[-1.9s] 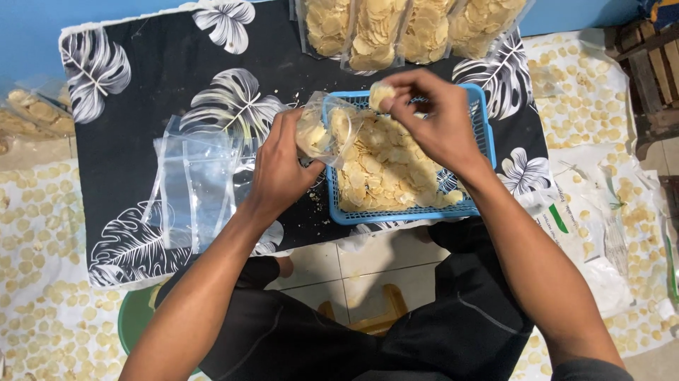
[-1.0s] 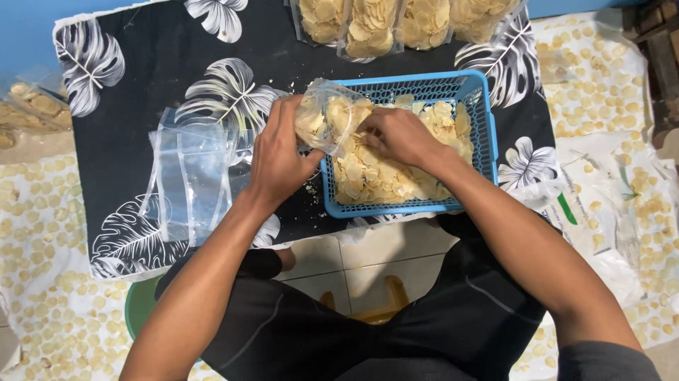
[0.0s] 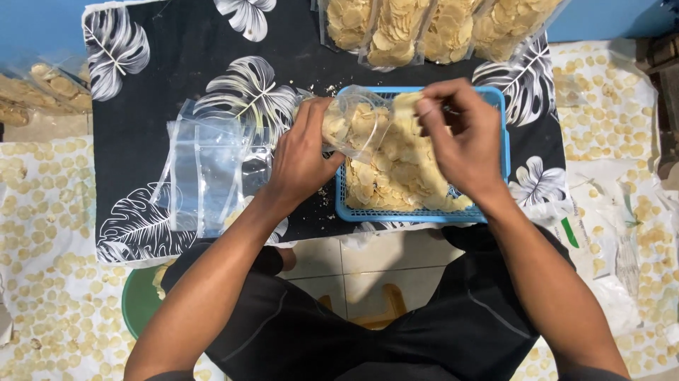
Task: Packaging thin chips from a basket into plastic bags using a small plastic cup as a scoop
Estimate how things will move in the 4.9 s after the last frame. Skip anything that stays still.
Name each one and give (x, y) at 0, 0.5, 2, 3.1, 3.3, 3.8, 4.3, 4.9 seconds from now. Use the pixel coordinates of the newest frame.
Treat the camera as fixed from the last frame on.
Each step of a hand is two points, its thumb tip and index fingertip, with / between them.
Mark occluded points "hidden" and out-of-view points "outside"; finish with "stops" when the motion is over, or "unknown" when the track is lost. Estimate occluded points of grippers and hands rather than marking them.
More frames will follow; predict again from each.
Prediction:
right hand: (422, 100)/(420, 93) (413, 170)/(411, 160) (396, 139)/(394, 115) (408, 143)/(399, 114) (415, 106)/(409, 101) (399, 104)/(402, 87) (392, 162)/(390, 120) (407, 136)/(403, 139)

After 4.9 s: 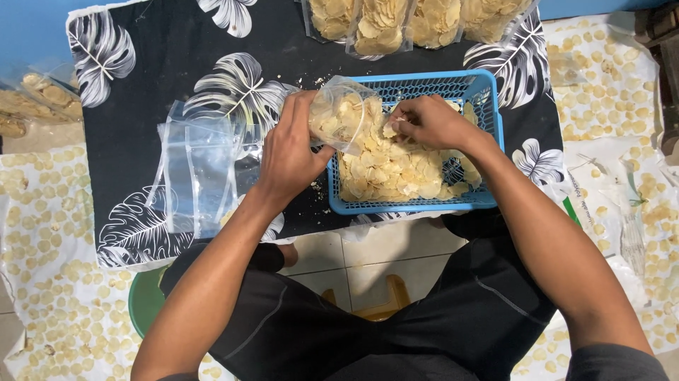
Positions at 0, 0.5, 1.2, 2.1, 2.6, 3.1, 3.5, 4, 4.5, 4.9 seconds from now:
small bunch of yellow chips: hidden hidden hidden hidden hidden hidden hidden hidden (389, 130) (390, 89)
right hand: (398, 126)/(394, 129) (394, 92)/(392, 92) (393, 93)/(388, 89) (392, 142)/(383, 124) (389, 142)/(385, 131) (388, 96)/(399, 92) (393, 89)/(397, 64) (391, 147)/(380, 132) (393, 140)/(399, 140) (392, 92)/(389, 85)

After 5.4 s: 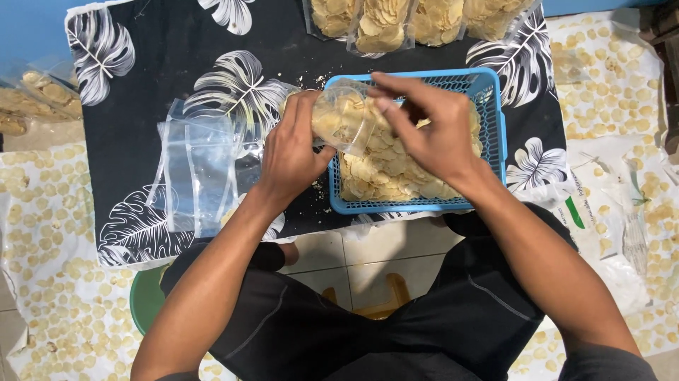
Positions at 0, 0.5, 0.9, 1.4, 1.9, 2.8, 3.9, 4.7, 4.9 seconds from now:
clear plastic pouch with chips: (341, 116) (301, 78) (314, 88) (320, 92) (325, 96) (325, 99) (328, 100) (330, 102) (333, 106)
small bunch of yellow chips: hidden hidden hidden hidden hidden hidden hidden (402, 68) (365, 101)
left hand: (331, 132)/(320, 89) (313, 117)/(283, 80) (318, 123)/(294, 86) (324, 126)/(298, 87) (327, 126)/(300, 89) (327, 132)/(303, 92) (329, 131)/(303, 92) (326, 135)/(303, 92) (329, 135)/(309, 94)
right hand: (379, 97)/(372, 77) (364, 155)/(354, 111) (361, 132)/(344, 109) (405, 135)/(386, 128) (394, 137)/(386, 127) (396, 146)/(395, 137) (396, 135)/(392, 125) (396, 77)/(395, 68) (368, 110)/(359, 75)

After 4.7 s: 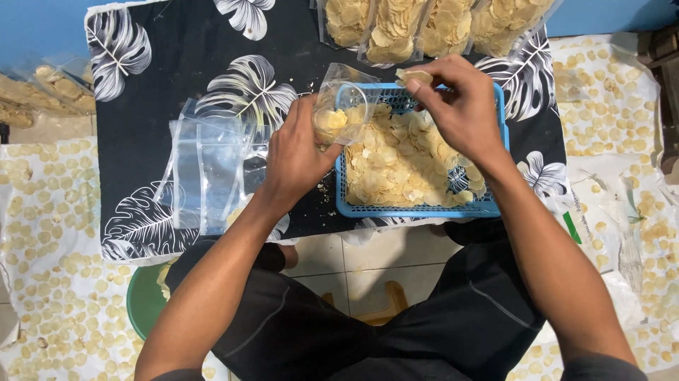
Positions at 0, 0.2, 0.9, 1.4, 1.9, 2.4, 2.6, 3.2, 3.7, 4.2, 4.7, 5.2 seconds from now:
clear plastic pouch with chips: (342, 107) (345, 111) (343, 108) (344, 109) (345, 114) (346, 115) (343, 110) (344, 111) (345, 113) (345, 113) (349, 121) (349, 115)
small bunch of yellow chips: (414, 77) (379, 107) hidden hidden hidden hidden hidden hidden hidden hidden hidden hidden
right hand: (407, 86)/(406, 77) (381, 116)/(374, 82) (368, 166)/(386, 157) (401, 156)/(395, 143) (403, 89)/(410, 75) (415, 78)/(411, 70) (398, 119)/(396, 112) (393, 126)/(390, 121) (393, 154)/(388, 151) (393, 154)/(390, 148) (376, 107)/(376, 102) (401, 136)/(393, 127)

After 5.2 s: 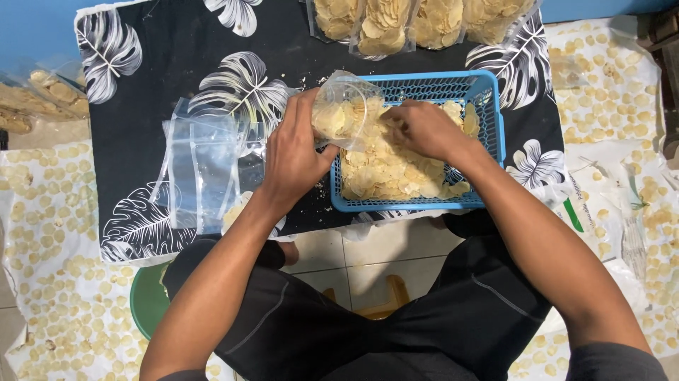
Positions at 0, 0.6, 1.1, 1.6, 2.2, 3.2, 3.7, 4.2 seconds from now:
right hand: (398, 131)/(389, 122) (399, 127)/(398, 124) (392, 133)/(391, 131) (381, 99)/(383, 74) (375, 141)/(372, 134) (406, 135)/(402, 126) (409, 128)/(407, 119) (380, 104)/(370, 82)

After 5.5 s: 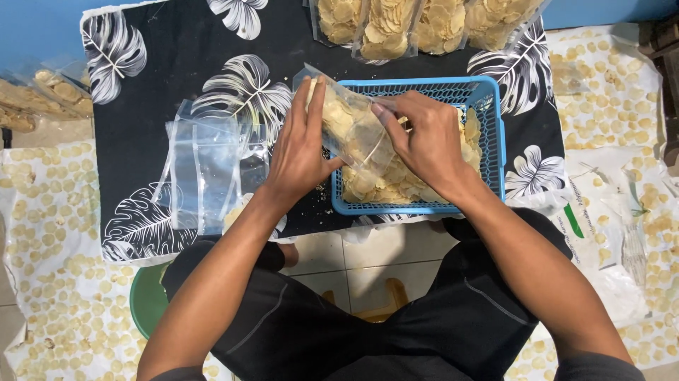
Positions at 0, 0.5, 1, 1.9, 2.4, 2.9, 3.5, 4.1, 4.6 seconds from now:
clear plastic pouch with chips: (348, 123) (280, 85) (282, 91) (311, 112) (317, 118) (325, 127) stops
left hand: (348, 155)/(322, 78) (312, 107)/(261, 51) (310, 109)/(247, 47) (323, 161)/(293, 92) (318, 161)/(300, 94) (327, 158)/(310, 93) (320, 157)/(310, 93) (329, 155)/(308, 93) (330, 154)/(309, 92)
right hand: (380, 106)/(375, 107) (389, 101)/(375, 77) (395, 84)/(386, 77) (376, 175)/(377, 171) (375, 184)/(373, 174) (379, 96)/(380, 83) (426, 83)/(426, 68) (406, 143)/(399, 131) (418, 146)/(414, 136)

